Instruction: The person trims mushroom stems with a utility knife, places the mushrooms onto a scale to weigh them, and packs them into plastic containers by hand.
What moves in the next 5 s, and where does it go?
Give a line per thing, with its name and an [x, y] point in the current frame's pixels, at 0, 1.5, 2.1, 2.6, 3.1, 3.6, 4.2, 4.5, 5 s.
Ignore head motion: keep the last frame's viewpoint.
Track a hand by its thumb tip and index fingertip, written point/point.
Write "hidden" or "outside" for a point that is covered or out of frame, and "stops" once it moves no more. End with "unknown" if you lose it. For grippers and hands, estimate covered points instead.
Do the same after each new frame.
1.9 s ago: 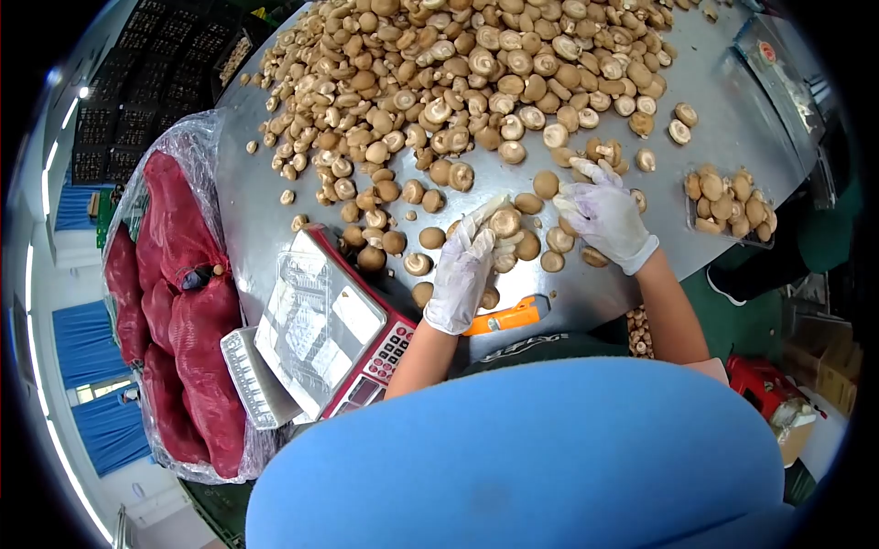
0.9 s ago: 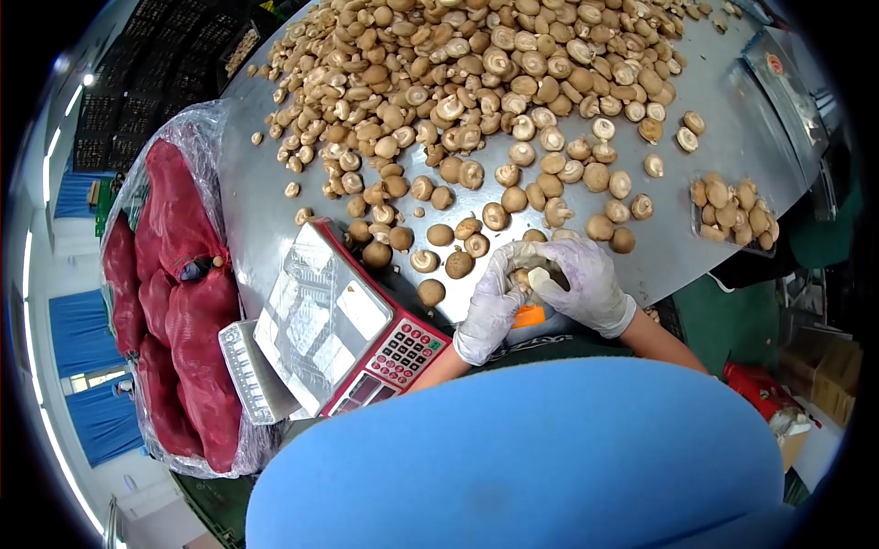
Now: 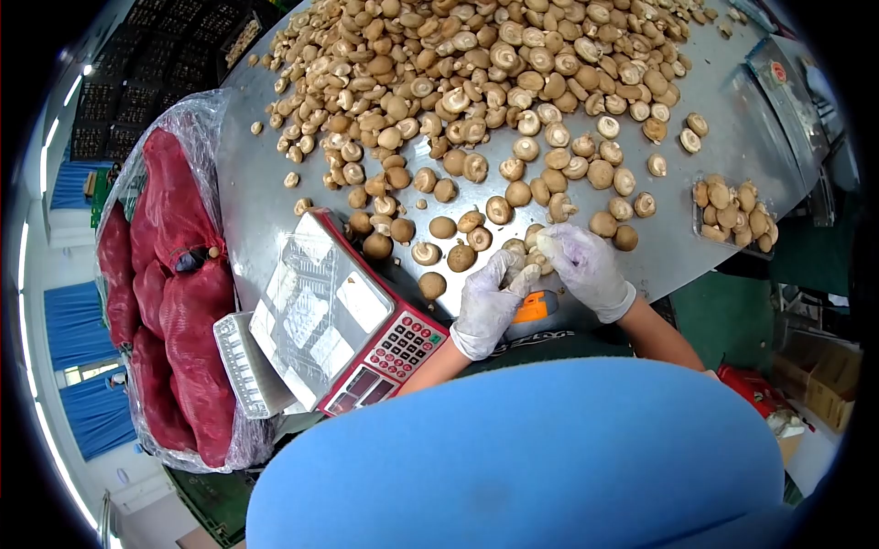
handful of brown mushrooms: hidden hidden hidden hidden [602, 205] [613, 224] [660, 211] [653, 220] [637, 221]
left hand: [534, 271]/[527, 262] [545, 311]/[546, 299] [556, 275]/[564, 225] [523, 277]/[525, 249] [552, 282]/[550, 242] [566, 274]/[560, 243] [618, 340]/[649, 310] [598, 286]/[611, 239] [592, 264]/[583, 236]
right hand: [543, 249]/[544, 238] [584, 155]/[566, 142] [677, 283]/[682, 269] [600, 236]/[606, 182] [600, 220]/[607, 188] [610, 233]/[615, 203] [678, 208]/[655, 187] [683, 209]/[650, 194] [668, 208]/[635, 196]

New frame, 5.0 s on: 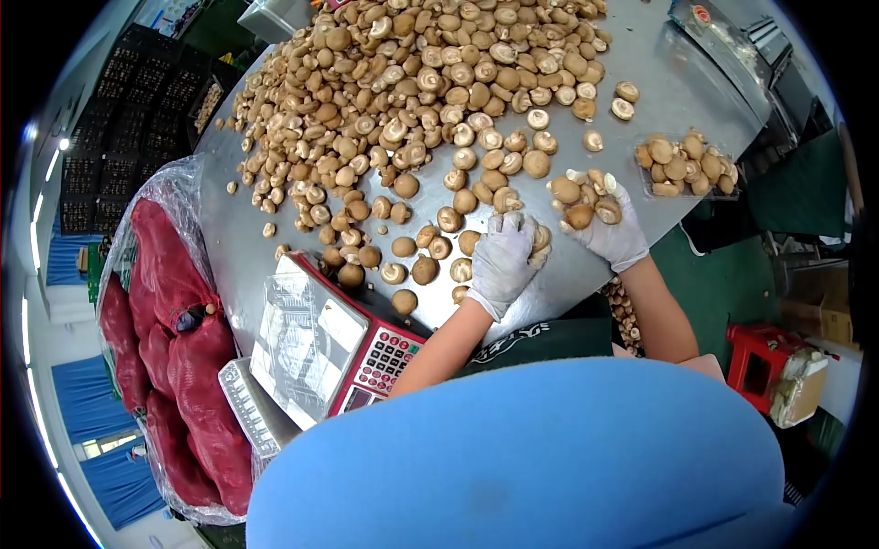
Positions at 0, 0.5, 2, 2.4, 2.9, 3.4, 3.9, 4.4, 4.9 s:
handful of brown mushrooms: [585, 199] [583, 207] [433, 252] [272, 329] [292, 335] [289, 320] stops
handful of brown mushrooms: [533, 236] [520, 226] [271, 403] [257, 383] [284, 390] [296, 367] stops
handful of brown mushrooms: hidden hidden hidden hidden hidden hidden [452, 299] [451, 265] hidden
left hand: [547, 249]/[531, 224] [542, 235]/[513, 222] [236, 411]/[260, 361] [255, 385]/[252, 370] [295, 388]/[247, 375] [302, 380]/[269, 356] [452, 302]/[445, 282] [459, 268]/[445, 250] [489, 273]/[486, 260]
right hand: [607, 177]/[572, 174] [605, 182]/[570, 181] [408, 251]/[386, 262] [252, 371]/[247, 348] [290, 354]/[246, 335] [499, 193]/[484, 165] [471, 257]/[447, 240] [515, 205]/[509, 200] [480, 207]/[461, 183]

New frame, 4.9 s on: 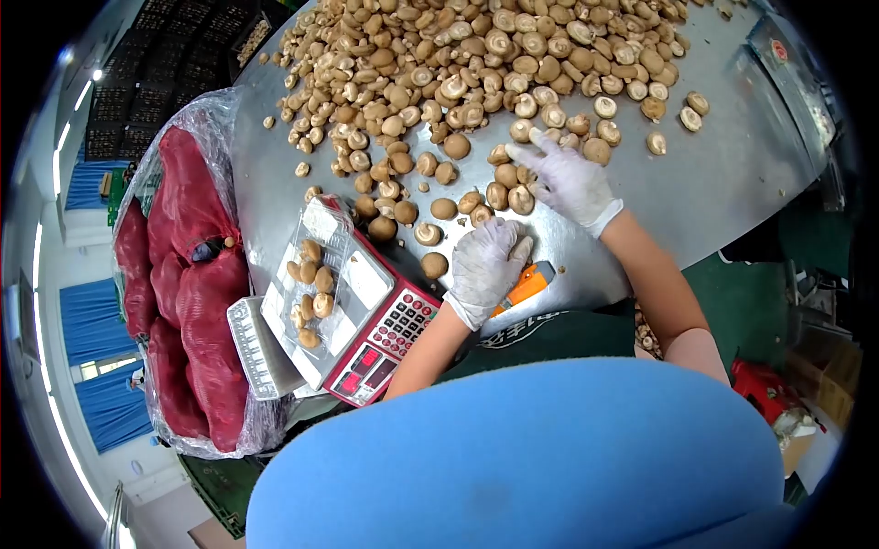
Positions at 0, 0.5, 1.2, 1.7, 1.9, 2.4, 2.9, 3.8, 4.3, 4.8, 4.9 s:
handful of brown mushrooms: hidden hidden [551, 177] [545, 179] [516, 215] [479, 236] [429, 285] [309, 298] [308, 316] stops
handful of brown mushrooms: hidden [597, 186] [592, 152] [562, 149] [556, 163] [562, 217] [510, 232] [335, 245] [315, 270] [325, 245] [325, 245]
left hand: [529, 254]/[528, 240] [528, 195]/[533, 167] [560, 186]/[559, 138] [555, 196]/[552, 172] [510, 202]/[536, 182] [430, 219]/[472, 213] [399, 306]/[422, 246] [316, 314]/[268, 283] [243, 335]/[248, 298] [288, 345]/[258, 325] [292, 338]/[266, 318]
right hand: [533, 184]/[518, 155] [591, 194]/[589, 170] [589, 169]/[600, 131] [566, 158]/[559, 136] [560, 176]/[551, 146] [573, 175]/[523, 212] [489, 203]/[457, 228] [329, 282]/[294, 258] [269, 281]/[258, 260] [307, 223]/[308, 222] [341, 209]/[344, 208]

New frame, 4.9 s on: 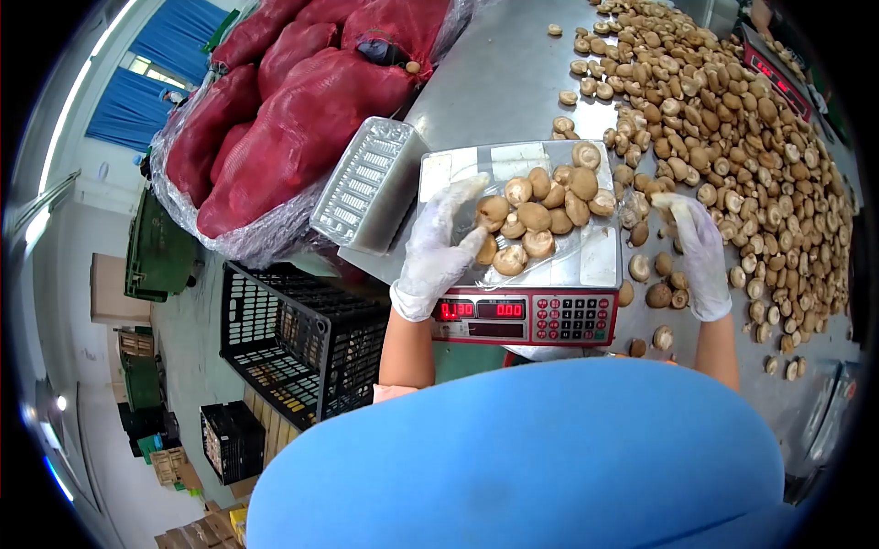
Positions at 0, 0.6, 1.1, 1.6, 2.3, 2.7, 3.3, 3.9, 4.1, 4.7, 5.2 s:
small bunch of brown mushrooms: hidden hidden hidden hidden hidden hidden hidden [742, 301] [734, 306] [708, 336] [650, 328]
left hand: [484, 228]/[483, 183] [514, 273]/[527, 227] [514, 264]/[515, 230] [635, 387]/[681, 328] [650, 385]/[682, 368] [642, 382]/[670, 372] [746, 321]/[766, 316] [741, 313]/[749, 298] [735, 322]/[745, 300] [702, 351]/[723, 319] [662, 344]/[658, 322]
right hand: [675, 208]/[659, 201] [649, 272]/[644, 264] [653, 290]/[646, 285] [647, 358]/[648, 330] [719, 472]/[713, 482] [769, 363]/[778, 350] [771, 344]/[773, 333] [766, 327]/[771, 314] [757, 311]/[761, 299] [723, 348]/[723, 347] [717, 309]/[708, 305]

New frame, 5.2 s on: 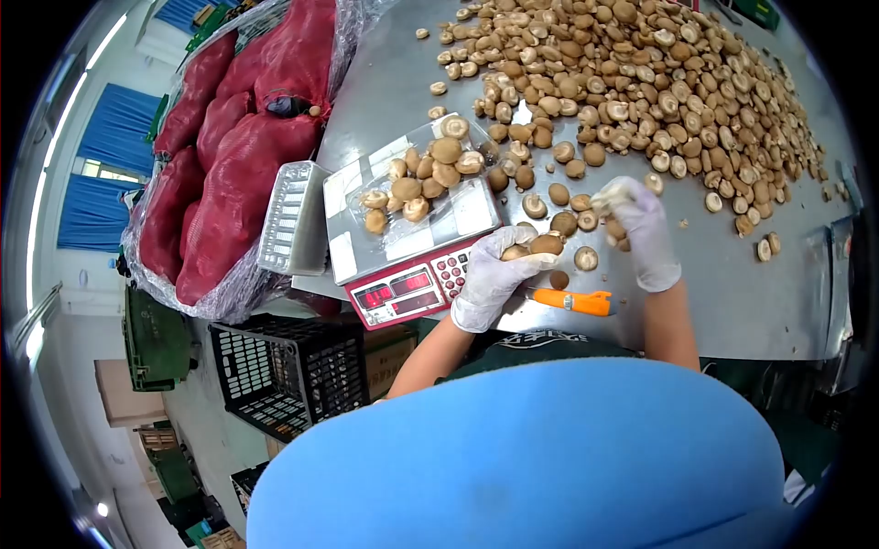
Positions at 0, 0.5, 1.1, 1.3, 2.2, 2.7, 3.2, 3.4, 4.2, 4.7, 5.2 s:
orange utility knife: [571, 301] [571, 301] [571, 301] [571, 301] [565, 302] [581, 311] [555, 314] [632, 259] [631, 267] stops
small bunch of brown mushrooms: [533, 248] [496, 261] [474, 288] [390, 241] [450, 281] [480, 292] [497, 302] [509, 309] [417, 213] [373, 169] hidden
left hand: [551, 259]/[543, 241] [505, 263]/[507, 237] [489, 304]/[495, 254] [408, 249]/[401, 214] [454, 297]/[456, 251] [484, 303]/[483, 276] [510, 317]/[507, 286] [508, 323]/[503, 292] [539, 311]/[549, 278] [375, 165]/[374, 159] [604, 374]/[641, 326]
right hand: [600, 205]/[593, 206] [518, 252]/[514, 253] [543, 193]/[540, 187] [451, 176]/[450, 164] [565, 320]/[562, 289] [561, 322]/[563, 309] [549, 326]/[546, 310] [610, 275]/[610, 268] [541, 288]/[534, 271] [678, 316]/[667, 321] [635, 339]/[613, 344]

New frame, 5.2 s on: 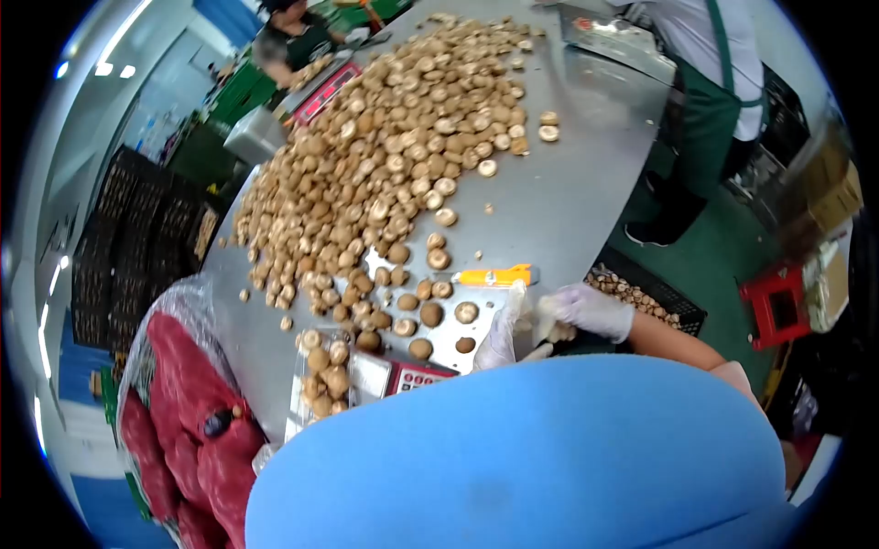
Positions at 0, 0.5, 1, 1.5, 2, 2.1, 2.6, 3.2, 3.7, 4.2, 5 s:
brown mushroom: [519, 145] [519, 145] [530, 141] [486, 294] [365, 446] [322, 450] [325, 438] [315, 419] stops
left hand: [552, 349]/[525, 297] [532, 343]/[520, 307] [533, 337]/[524, 306] [493, 324]/[454, 297] [372, 445]/[332, 446] [325, 451]/[290, 456] [338, 423]/[273, 421] [320, 418]/[272, 413] [299, 424]/[267, 418] [282, 457]/[263, 452] [313, 445]/[290, 441]
right hand: [539, 307]/[538, 326] [598, 181]/[593, 160] [537, 127]/[529, 132] [481, 298]/[463, 311] [348, 367]/[340, 358] [311, 395]/[307, 386] [297, 422]/[293, 412] [422, 160]/[410, 147] [424, 173]/[408, 167] [346, 269]/[323, 253] [291, 351]/[279, 342]

